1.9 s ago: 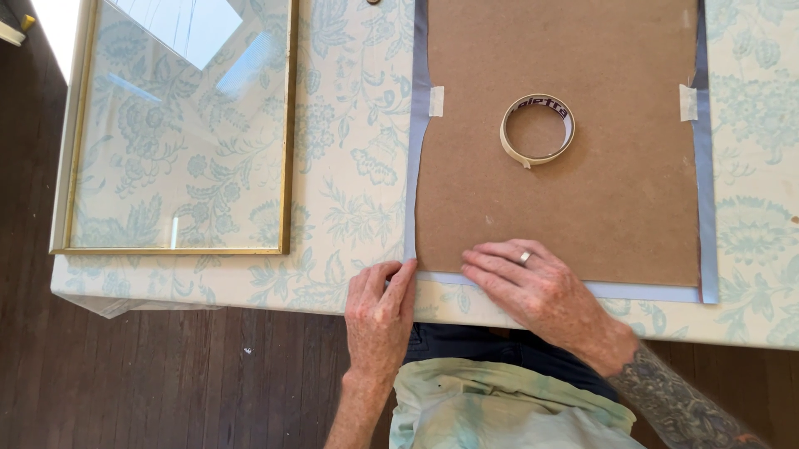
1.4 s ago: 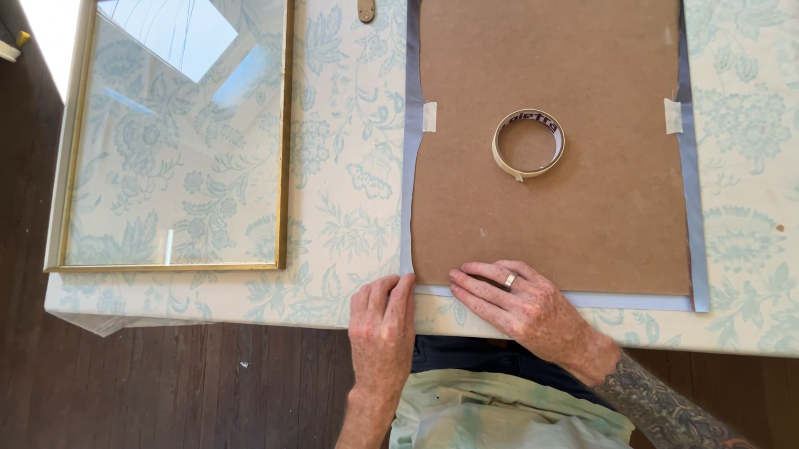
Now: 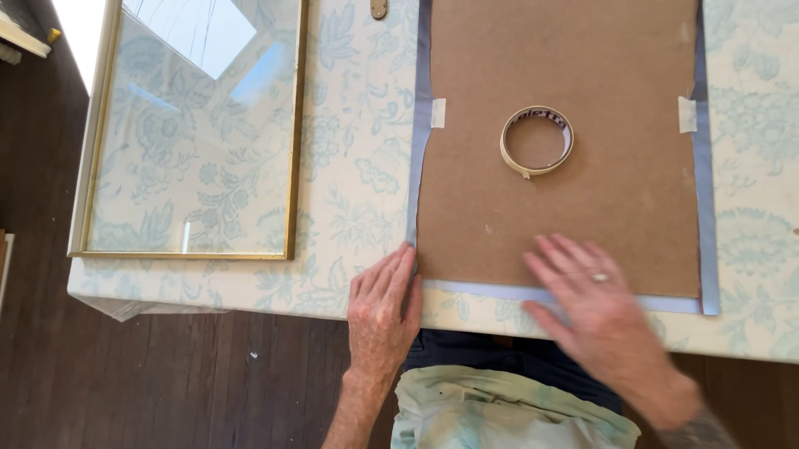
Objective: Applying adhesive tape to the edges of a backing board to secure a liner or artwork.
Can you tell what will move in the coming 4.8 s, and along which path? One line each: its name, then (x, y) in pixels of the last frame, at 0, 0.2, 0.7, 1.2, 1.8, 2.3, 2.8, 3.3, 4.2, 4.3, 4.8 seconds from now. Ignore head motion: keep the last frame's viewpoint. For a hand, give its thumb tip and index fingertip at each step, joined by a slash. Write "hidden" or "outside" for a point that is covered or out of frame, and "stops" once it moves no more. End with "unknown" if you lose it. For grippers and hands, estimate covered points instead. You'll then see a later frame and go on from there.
roll of masking tape: (537, 140) (537, 140) (537, 140) (521, 182) (528, 211) (539, 207) (551, 205) (560, 220) (540, 175) stops
strip of masking tape: hidden hidden hidden hidden hidden (604, 242) (647, 233) (656, 230) (573, 330) (566, 329) (549, 320)
left hand: (414, 276)/(412, 249) (408, 279)/(414, 259) (445, 271)/(420, 229) (509, 220)/(544, 168) (548, 258)/(588, 207) (571, 251)/(596, 227) (594, 243)/(601, 228) (619, 227)/(615, 226) (577, 326)/(572, 283) (573, 357)/(555, 322) (535, 325)/(535, 320)
right hand: (526, 309)/(530, 256) (475, 318)/(477, 256) (565, 234)/(556, 197) (562, 206)/(543, 182) (568, 234)/(574, 219) (633, 246)/(627, 243) (605, 248)/(636, 196) (619, 229)/(621, 220) (584, 335)/(582, 330) (575, 339)/(572, 333) (565, 329)/(560, 324)

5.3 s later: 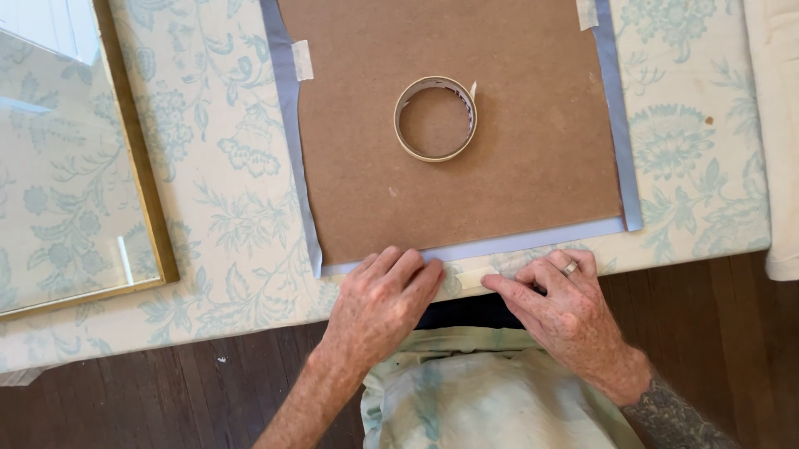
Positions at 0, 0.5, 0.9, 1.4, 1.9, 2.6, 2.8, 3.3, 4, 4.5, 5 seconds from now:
strip of masking tape: (473, 278) (473, 273) (474, 274) (472, 267) (471, 264) (472, 265) (474, 265) (483, 261) (481, 262) (485, 262) (481, 257)
left hand: (438, 265)/(430, 273) (431, 251)/(436, 263) (433, 262)/(439, 259) (451, 247)/(436, 261) (447, 252)/(434, 264) (437, 253)/(436, 266) (463, 270)/(452, 256) (483, 299)/(468, 254) (479, 294)/(467, 255) (477, 266)/(467, 258) (465, 260)/(466, 260)
right hand: (503, 282)/(486, 277) (504, 279)/(486, 273) (501, 282)/(486, 278) (504, 274)/(483, 272) (506, 263)/(483, 267) (507, 262)/(483, 263) (510, 261)/(485, 263) (509, 270)/(492, 248) (513, 264)/(489, 255) (491, 270)/(495, 250) (497, 256)/(492, 251)

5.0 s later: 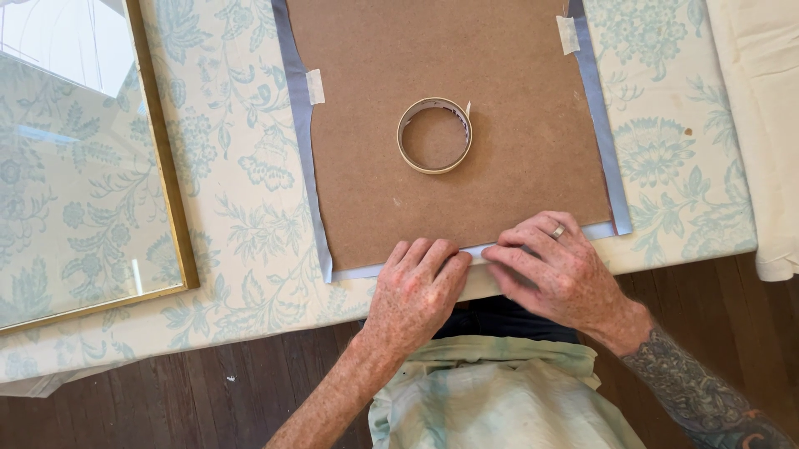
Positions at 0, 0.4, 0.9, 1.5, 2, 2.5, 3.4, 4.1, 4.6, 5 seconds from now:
strip of masking tape: (478, 259) (477, 257) (471, 242) (470, 233) (469, 233) (468, 228) (465, 228) (467, 227) (465, 230) (463, 233)
blue liner sheet: (476, 251) (476, 251) (473, 249) (471, 245) (472, 246) (471, 244) (466, 245) (468, 247) (462, 252) (459, 252)
left hand: (464, 263)/(464, 263) (465, 258)/(465, 259) (459, 250)/(456, 245) (457, 239)/(451, 238) (458, 236)/(452, 237) (459, 235)/(452, 235) (462, 233)/(455, 234) (460, 225)/(450, 214) (457, 236)/(447, 231) (451, 239)/(437, 243)
right hand: (493, 258)/(488, 254) (489, 251)/(486, 249) (481, 242)/(483, 240) (478, 236)/(499, 233) (481, 237)/(504, 232) (477, 236)/(501, 229) (472, 233)/(494, 230) (471, 239)/(495, 235) (470, 239)/(496, 231) (473, 239)/(494, 228)

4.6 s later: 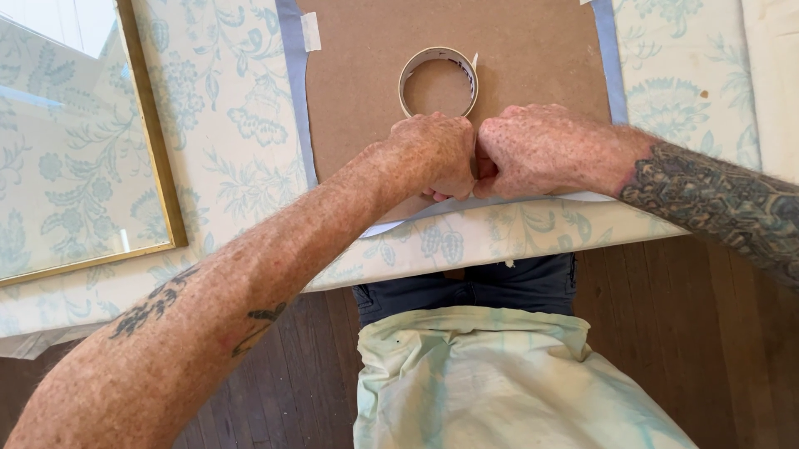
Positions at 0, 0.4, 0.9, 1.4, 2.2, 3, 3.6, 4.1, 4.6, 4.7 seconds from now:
blue liner sheet: (472, 205) (471, 200) (485, 184) (479, 180) (518, 185) (525, 163) (525, 163) (525, 163) (678, 139) (679, 141)
left hand: (462, 196)/(452, 190) (457, 197)/(443, 200) (466, 201)/(428, 203) (466, 198)/(431, 203) (464, 187)/(440, 193) (511, 252)/(479, 169) (477, 242)/(463, 195) (505, 213)/(509, 174) (564, 193)/(556, 192) (566, 186)/(559, 194)
right hand: (478, 196)/(505, 189) (481, 197)/(503, 186) (486, 199)/(532, 177) (489, 196)/(529, 182) (500, 188)/(527, 177) (499, 246)/(493, 169) (522, 215)/(519, 166) (610, 218)/(613, 168) (631, 204)/(659, 170) (625, 203)/(666, 173)

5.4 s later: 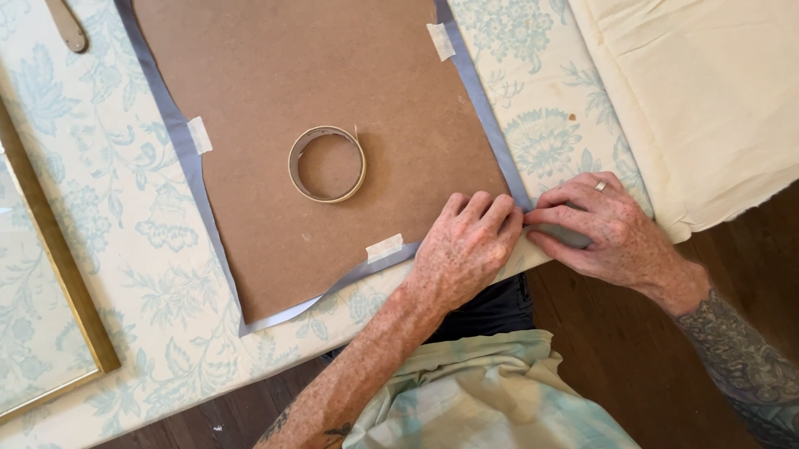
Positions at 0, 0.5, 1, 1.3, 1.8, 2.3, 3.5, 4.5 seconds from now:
blue liner sheet: (392, 259) (398, 256) (400, 256) (399, 256) (397, 257) (396, 257) (358, 275) (358, 275)
left hand: (504, 222)/(507, 218) (512, 222)/(511, 229) (519, 208)/(501, 221) (520, 213)/(502, 220) (522, 220)/(505, 208) (523, 212)/(508, 206) (487, 255)/(466, 239) (395, 288)/(373, 258)
right hand: (534, 230)/(531, 220) (536, 228)/(532, 216) (527, 222)/(533, 206) (532, 212)/(533, 204) (534, 212)/(532, 201) (532, 209)/(532, 200) (542, 229)/(533, 209) (408, 280)/(395, 246)

